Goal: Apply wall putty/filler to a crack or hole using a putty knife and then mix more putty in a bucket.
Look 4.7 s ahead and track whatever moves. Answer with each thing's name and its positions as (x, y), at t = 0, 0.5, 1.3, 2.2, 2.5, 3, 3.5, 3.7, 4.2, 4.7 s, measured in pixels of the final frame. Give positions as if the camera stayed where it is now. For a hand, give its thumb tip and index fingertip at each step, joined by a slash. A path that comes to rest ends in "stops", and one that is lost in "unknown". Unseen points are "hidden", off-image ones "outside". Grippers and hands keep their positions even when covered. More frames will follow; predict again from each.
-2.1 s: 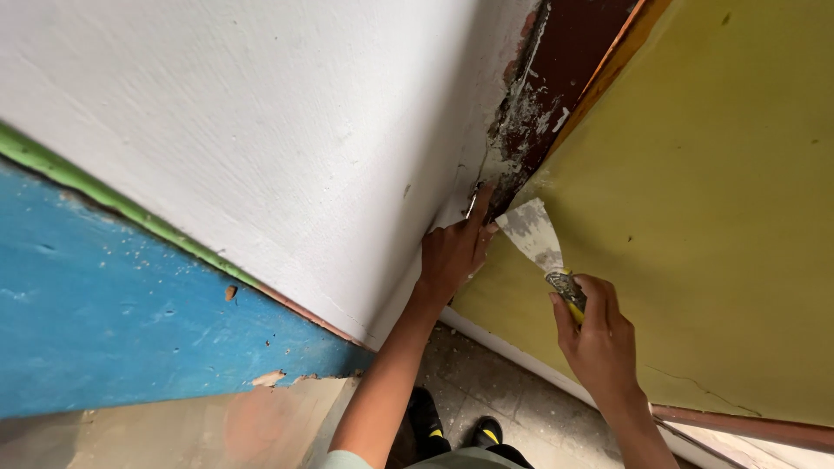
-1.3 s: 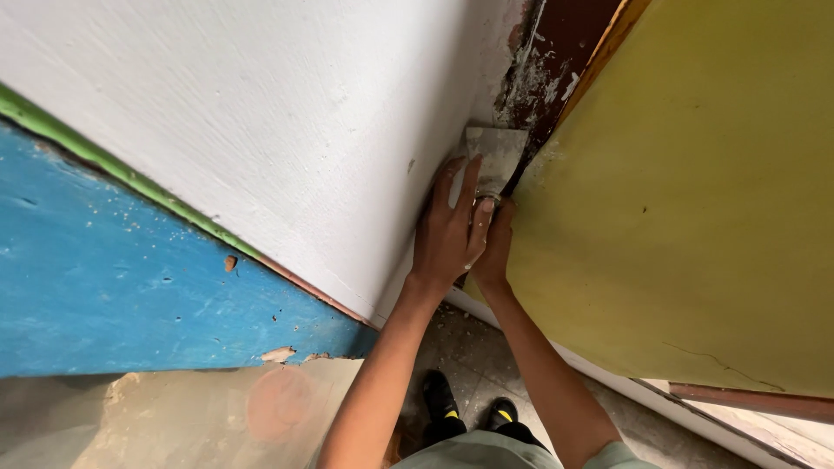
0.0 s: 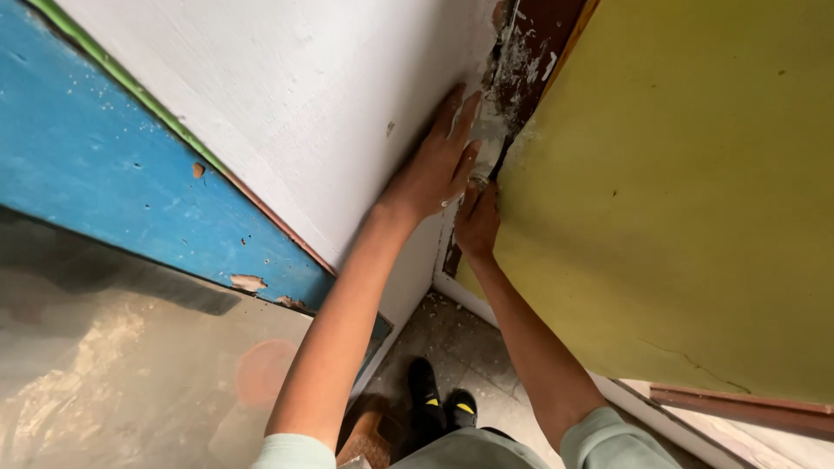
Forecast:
putty knife with black and yellow handle: (485, 159) (496, 153) (488, 164) (474, 187) (488, 139) (481, 176) (470, 193) (481, 159) (479, 180) (473, 170)
left hand: (477, 145)/(477, 94) (469, 142)/(468, 93) (477, 152)/(485, 108) (434, 119)/(434, 111) (433, 125)/(438, 108) (438, 117)/(438, 111) (437, 119)/(442, 110) (438, 122)/(440, 111) (437, 123)/(440, 114) (444, 122)/(446, 112)
right hand: (472, 183)/(475, 184) (479, 176)/(484, 177) (471, 190)/(476, 188) (466, 211)/(470, 218) (472, 168)/(480, 160) (467, 204)/(476, 205) (463, 220)/(481, 194) (463, 194)/(481, 178) (467, 200)/(473, 206) (448, 204)/(455, 189)

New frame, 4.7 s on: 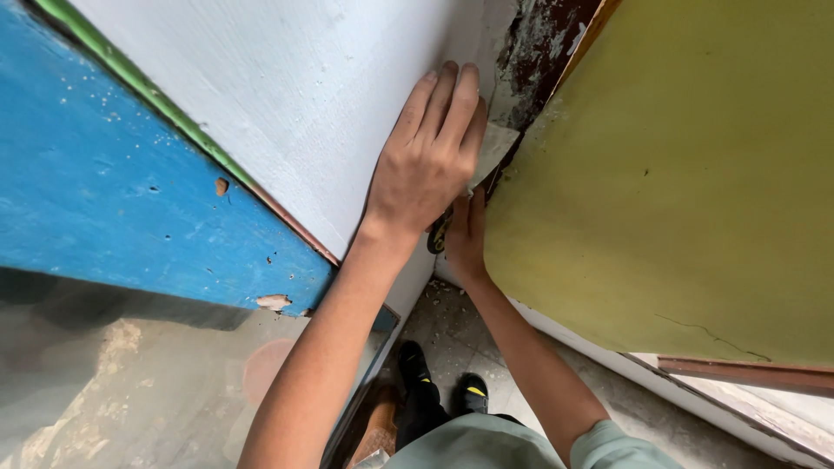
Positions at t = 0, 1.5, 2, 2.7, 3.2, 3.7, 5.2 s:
putty knife with black and yellow handle: (485, 159) (506, 135) (506, 142) (501, 149) (507, 135) (485, 209) (504, 225)
left hand: (466, 110)/(467, 99) (479, 144)/(470, 110) (490, 146)/(474, 111) (478, 153)/(469, 112) (481, 148)/(471, 112) (479, 150)/(468, 112) (497, 220)/(491, 172)
right hand: (461, 196)/(465, 179) (462, 168)/(505, 141) (458, 169)/(490, 143) (447, 165)/(453, 151) (450, 160)/(454, 148) (470, 215)/(483, 209) (493, 242)/(495, 248)

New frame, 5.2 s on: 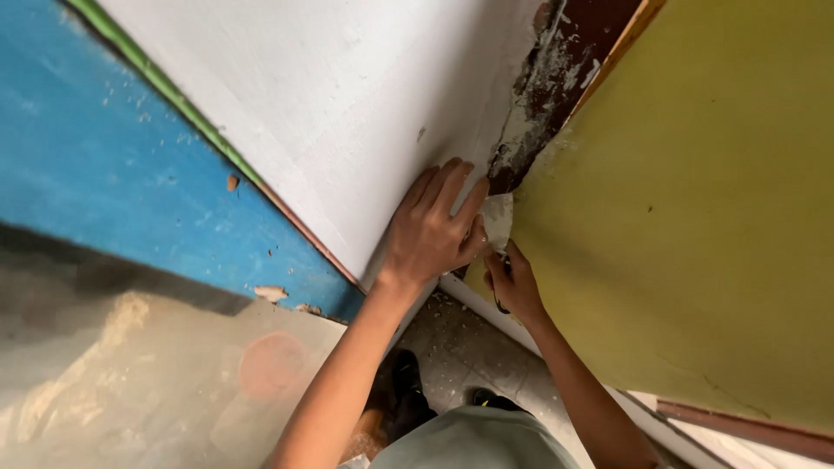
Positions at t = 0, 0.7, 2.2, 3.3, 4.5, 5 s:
putty knife with black and yellow handle: (498, 234) (404, 318) outside outside outside outside
left hand: (488, 224)/(485, 178) (317, 405)/(293, 387) outside outside outside outside
right hand: (486, 251)/(488, 257) (406, 340)/(406, 343) outside outside outside outside

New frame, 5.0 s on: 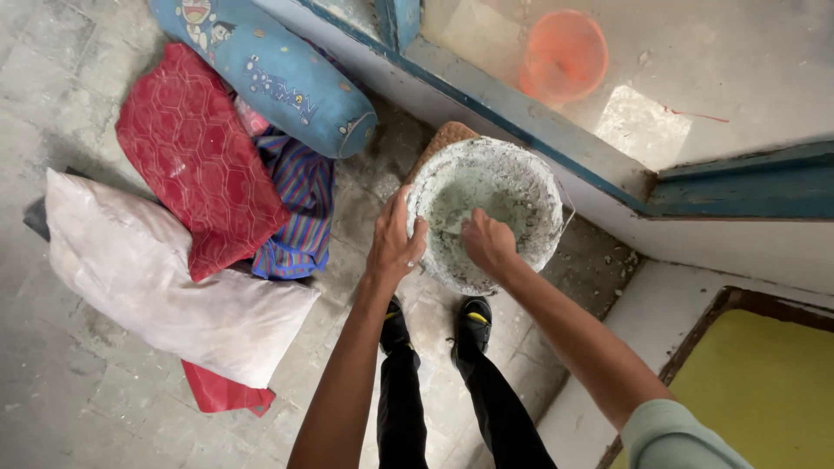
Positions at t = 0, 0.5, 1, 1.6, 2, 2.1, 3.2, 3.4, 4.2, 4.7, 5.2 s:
putty knife with black and yellow handle: (456, 227) (456, 216) (458, 227) (466, 242) (460, 234) (461, 234) (478, 243) (477, 227) (469, 237) (471, 206) (476, 208)
left hand: (420, 216)/(407, 184) (427, 225)/(414, 188) (439, 242)/(412, 196) (442, 275)/(411, 204) (443, 274)/(416, 207) (444, 274)/(417, 207) (440, 268)/(416, 209) (441, 269)/(417, 210) (441, 263)/(416, 202) stops
right hand: (476, 230)/(475, 220) (477, 227)/(479, 217) (482, 234)/(479, 227) (483, 246)/(478, 235) (483, 235)/(480, 227) (485, 241)/(487, 232) (498, 244)/(502, 238) (503, 233)/(502, 229) (495, 237)/(502, 240) (491, 210)/(497, 209) (498, 213)/(483, 209)

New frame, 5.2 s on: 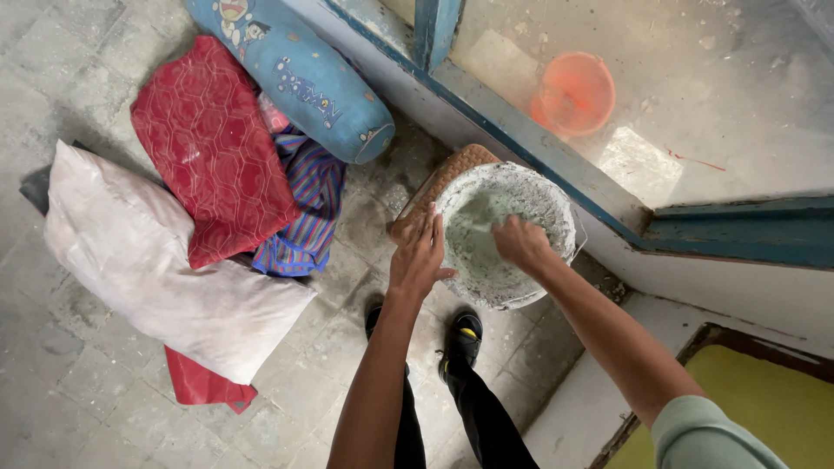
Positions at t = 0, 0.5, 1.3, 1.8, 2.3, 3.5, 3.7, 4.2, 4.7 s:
putty knife with black and yellow handle: (485, 228) (480, 238) (482, 251) (489, 233) (484, 225) (486, 246) (491, 218) (474, 244) (492, 261)
right hand: (507, 236)/(491, 230) (497, 246)/(499, 241) (506, 264)/(500, 253) (505, 240)/(498, 227) (509, 246)/(494, 222) (501, 264)/(510, 265) (501, 218)/(483, 202) (492, 257)/(483, 245) (516, 270)/(500, 255)

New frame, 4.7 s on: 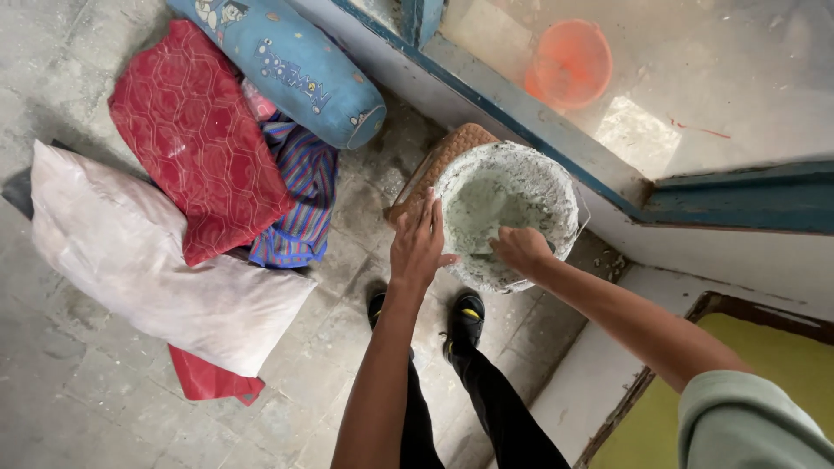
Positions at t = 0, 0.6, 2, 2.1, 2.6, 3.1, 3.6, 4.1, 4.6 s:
putty knife with black and yellow handle: (490, 245) (495, 194) (502, 230) (496, 239) (498, 204) (486, 245) (488, 257) (493, 266) (488, 265)
white putty-crusted bucket: (504, 215) (507, 220) (509, 229) (507, 230) (510, 228) (511, 233) stops
right hand: (515, 253)/(497, 238) (506, 207)/(507, 201) (515, 243)/(519, 237) (511, 250)/(517, 252) (518, 215)/(499, 201) (498, 252)/(508, 253) (511, 270)/(507, 274) (496, 272)/(498, 275) (497, 272)/(490, 260)

